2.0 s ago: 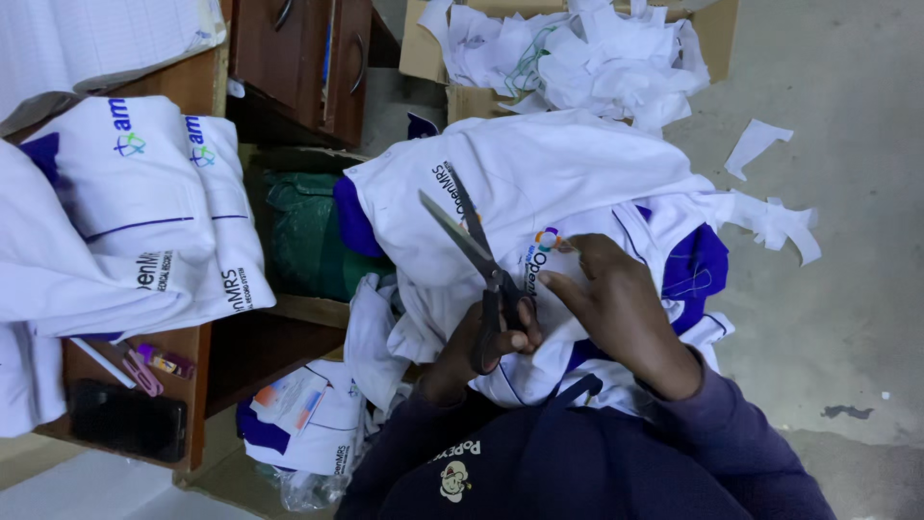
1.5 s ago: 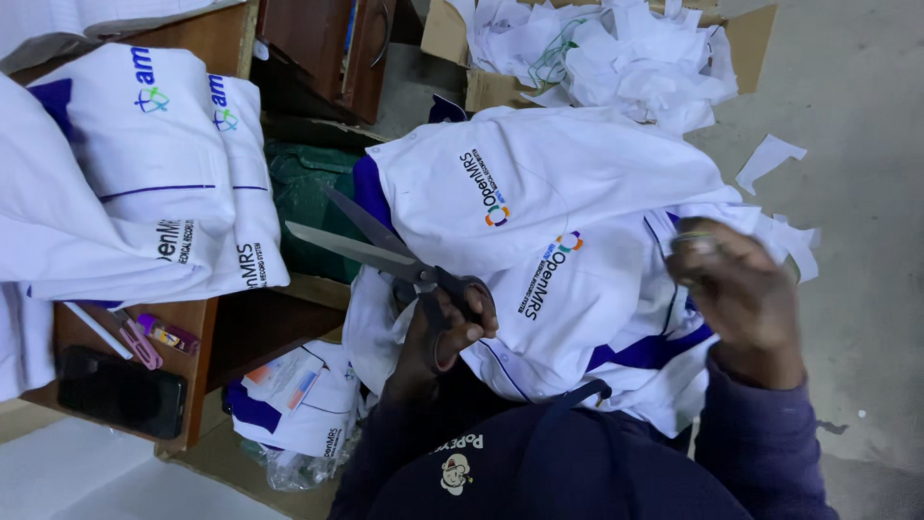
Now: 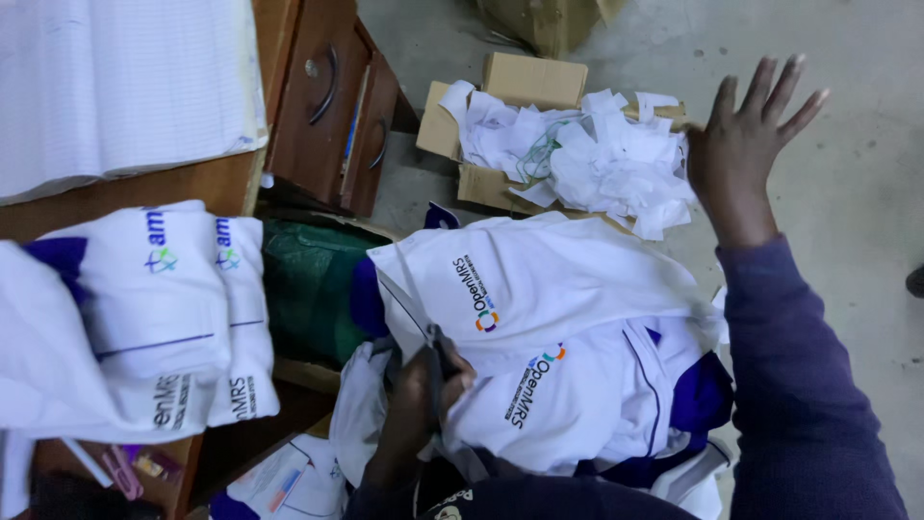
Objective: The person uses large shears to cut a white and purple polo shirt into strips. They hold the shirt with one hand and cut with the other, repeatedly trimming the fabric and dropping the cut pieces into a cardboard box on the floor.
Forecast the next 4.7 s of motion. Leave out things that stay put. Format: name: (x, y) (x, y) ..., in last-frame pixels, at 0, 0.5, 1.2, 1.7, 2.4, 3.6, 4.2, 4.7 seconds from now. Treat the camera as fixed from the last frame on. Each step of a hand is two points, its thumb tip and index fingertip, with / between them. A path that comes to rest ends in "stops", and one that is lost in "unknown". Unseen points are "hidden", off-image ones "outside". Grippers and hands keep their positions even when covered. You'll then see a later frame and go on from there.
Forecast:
large black-handled shears: (433, 344) (360, 311) (527, 420) (546, 425) (453, 375) (484, 389) (505, 384) (513, 516)
white and purple polo shirt: (534, 277) (541, 312) (578, 315) (571, 304) (552, 320) (550, 313) (573, 301) (557, 287)
left hand: (469, 381)/(464, 369) (405, 335)/(390, 338) (564, 514)/(558, 485) (578, 517)/(575, 512) (501, 439)/(497, 423) (550, 432)/(525, 413) (543, 467)/(526, 441) outside
right hand: (683, 134)/(732, 79) (600, 472)/(595, 456) (537, 438)/(526, 439) (537, 342)/(506, 341) (607, 344)/(566, 326) (629, 373)/(631, 412) (631, 391)/(618, 388) (642, 361)/(626, 320)

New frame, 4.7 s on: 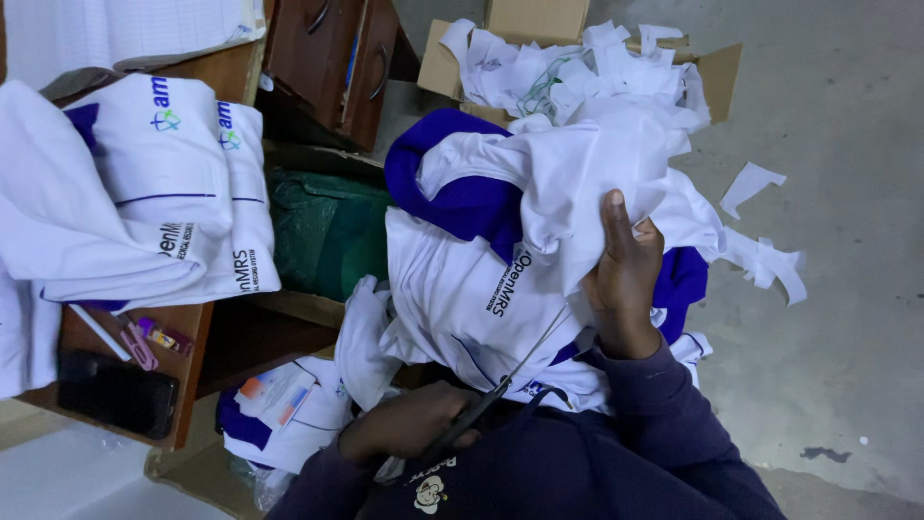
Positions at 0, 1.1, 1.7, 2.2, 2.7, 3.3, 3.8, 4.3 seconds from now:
large black-handled shears: (502, 386) (537, 294) (474, 252) (553, 167) (422, 167) (443, 267) (497, 256) (481, 375)
white and purple polo shirt: (549, 188) (539, 197) (533, 199) (571, 192) (569, 182) (512, 219) (538, 214) (528, 210)
white fabric scrap: hidden hidden (608, 246) (674, 145) (678, 127) hidden hidden hidden
left hand: (476, 448)/(457, 442) (543, 354)/(535, 345) (497, 301)/(489, 288) (566, 221)/(565, 195) (517, 210)/(502, 192) (512, 316)/(515, 301) (533, 327)/(529, 309) (435, 372)/(407, 333)
right hand: (619, 203)/(607, 178) (569, 279)/(578, 314) (567, 269)/(575, 299) (664, 120)/(683, 136) (688, 111)/(667, 134) (577, 209)/(579, 191) (514, 331)/(538, 300) (595, 274)/(593, 302)

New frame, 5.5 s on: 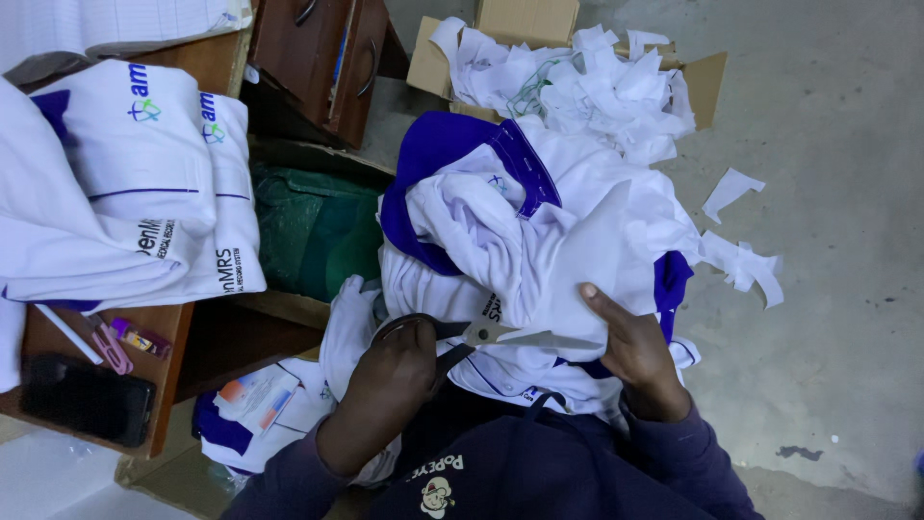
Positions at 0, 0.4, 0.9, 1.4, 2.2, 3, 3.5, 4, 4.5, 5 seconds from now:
large black-handled shears: (479, 334) (485, 359) (502, 339) (504, 304) (492, 341) (361, 211) (244, 440) (341, 314) (369, 340) (445, 306)
white and purple polo shirt: (527, 224) (524, 229) (525, 224) (528, 213) (527, 214) (493, 185) (326, 333) (320, 389) stops
white and purple polo shirt: (462, 300) (462, 300) (462, 300) (462, 300) (462, 300) (462, 300) (462, 300) (462, 300) (496, 302) (492, 268)
white fabric scrap: hidden (606, 296) (593, 321) (559, 330) (542, 331) (587, 330) (633, 133) (621, 91) hidden hidden
left hand: (453, 361)/(430, 353) (458, 421)/(451, 411) (476, 396)/(470, 392) (463, 355)/(459, 340) (454, 391)/(448, 384) (358, 260)/(342, 231) (251, 499)/(238, 474) (382, 330)/(382, 338) (411, 364)/(397, 366) (499, 345)/(468, 323)
right hand: (588, 343)/(598, 299) (572, 345)/(586, 332) (558, 359)/(564, 335) (587, 377)/(571, 325) (536, 359)/(538, 353) (624, 319)/(631, 317) (652, 157)/(661, 168) (607, 91)/(634, 102) (488, 342)/(499, 328) (537, 298)/(499, 268)

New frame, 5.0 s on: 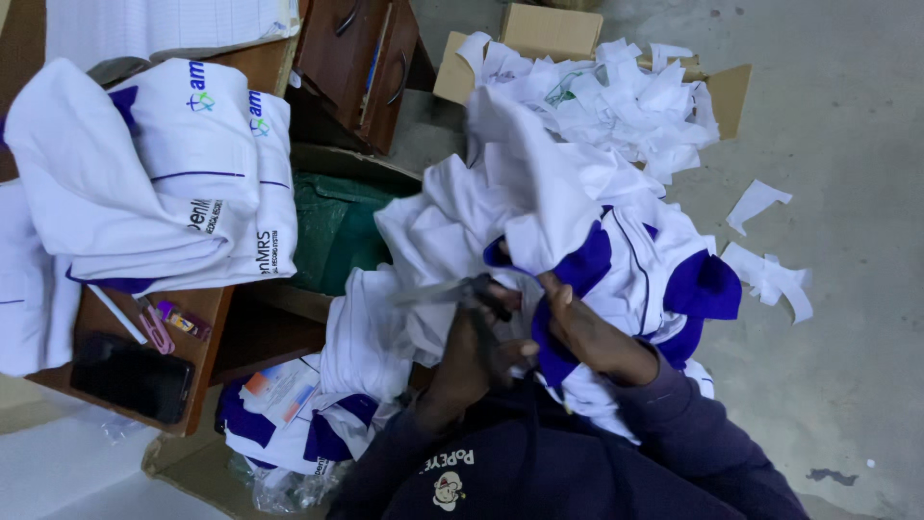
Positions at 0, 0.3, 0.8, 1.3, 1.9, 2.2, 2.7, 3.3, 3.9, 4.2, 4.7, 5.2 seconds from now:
large black-handled shears: (469, 292) (494, 277) (617, 324) (427, 197) (522, 247) (500, 237) (518, 203) (522, 237) (519, 375) (522, 347) (541, 332) (550, 285)
white and purple polo shirt: (520, 238) (537, 246) (549, 246) (535, 261) (566, 229) (594, 235) (715, 228) (631, 223) (566, 238) (539, 239) (551, 225) (555, 215)
left hand: (521, 331)/(491, 310) (566, 356)/(554, 321) (607, 414)/(604, 398) (476, 236)/(459, 229) (550, 306)/(539, 300) (545, 290)/(518, 274) (560, 284)/(532, 278) (565, 273)/(548, 257) (490, 443)/(483, 444) (513, 417)/(500, 417) (542, 389)/(529, 392) (566, 338)/(547, 344)
right hand: (559, 285)/(522, 259) (579, 321)/(567, 298) (577, 294)/(564, 296) (567, 294)/(575, 317) (662, 267)/(651, 274) (677, 297)/(667, 326) (630, 355)/(632, 312) (623, 290)/(612, 273) (629, 247)/(604, 235) (606, 270)/(598, 244) (594, 314)/(590, 284) (567, 324)/(569, 305)

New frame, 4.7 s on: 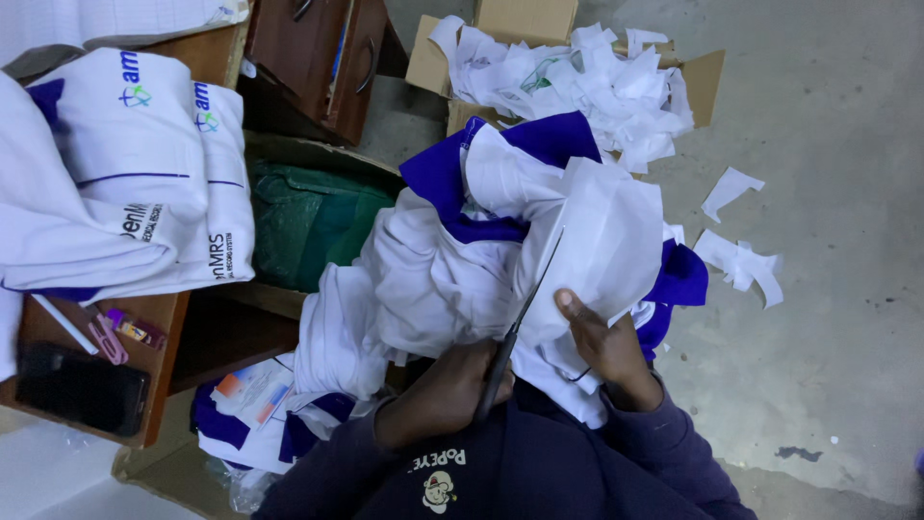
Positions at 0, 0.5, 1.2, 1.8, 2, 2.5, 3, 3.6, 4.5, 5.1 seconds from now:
large black-handled shears: (513, 332) (519, 285) (532, 159) (407, 208) (479, 284) (504, 234) (505, 325) (537, 313) (478, 356) (518, 348)
white and purple polo shirt: (498, 238) (497, 238) (544, 230) (526, 230) (511, 238) (511, 235) (506, 242) (509, 235) (520, 243) (521, 251)
white fabric scrap: hidden (583, 273) (626, 101) hidden hidden hidden hidden hidden hidden hidden
white fabric scrap: hidden hidden hidden hidden hidden hidden hidden (606, 212) (667, 290) (650, 323)
left hand: (513, 391)/(500, 393) (536, 339)/(517, 345) (543, 208)/(530, 185) (484, 241)/(471, 231) (518, 284)/(507, 271) (528, 287)/(515, 267) (492, 381)/(486, 376) (525, 371)/(512, 357) (438, 398)/(441, 383) (484, 399)/(476, 383)
right hand: (565, 313)/(561, 282) (537, 324)/(541, 303) (629, 95)/(626, 113) (599, 303)/(601, 273) (624, 221)/(634, 219) (515, 295)/(532, 274) (638, 258)/(626, 263) (614, 290)/(596, 259) (625, 320)/(632, 330) (599, 347)/(599, 314)

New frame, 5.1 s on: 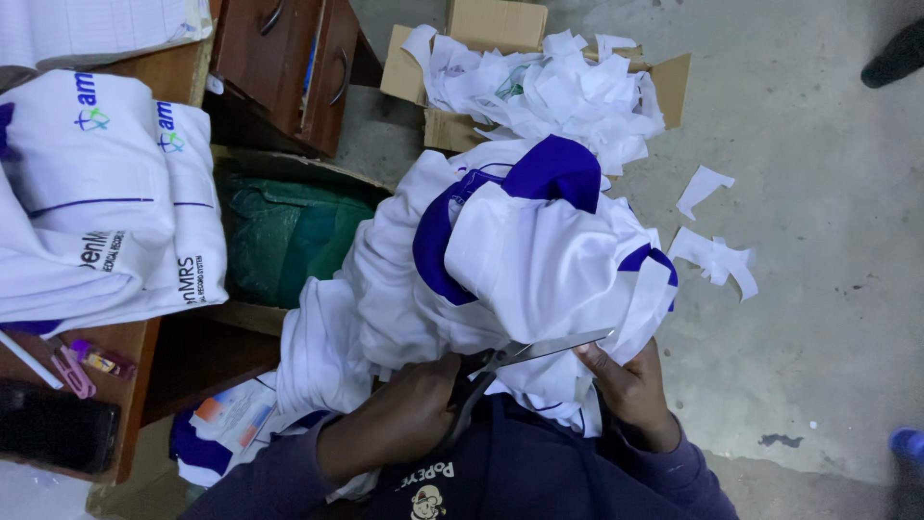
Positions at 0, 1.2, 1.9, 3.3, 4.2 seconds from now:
large black-handled shears: (501, 357) (478, 345) (472, 354) (205, 396) (241, 398)
white and purple polo shirt: (498, 260) (498, 253) (482, 264) (266, 282) (295, 364)
white and purple polo shirt: (587, 327) (587, 327) (587, 327) (587, 327) (484, 237)
white fabric scrap: (628, 325) (557, 364) (533, 377) (519, 383) hidden
left hand: (470, 411)/(461, 395) (415, 391)/(425, 367) (416, 410)/(418, 391) (170, 415)/(165, 407) (253, 447)/(238, 443)
right hand: (580, 352)/(579, 318) (591, 392)/(572, 346) (578, 381)/(537, 351) (569, 343)/(540, 320) (523, 262)/(527, 228)

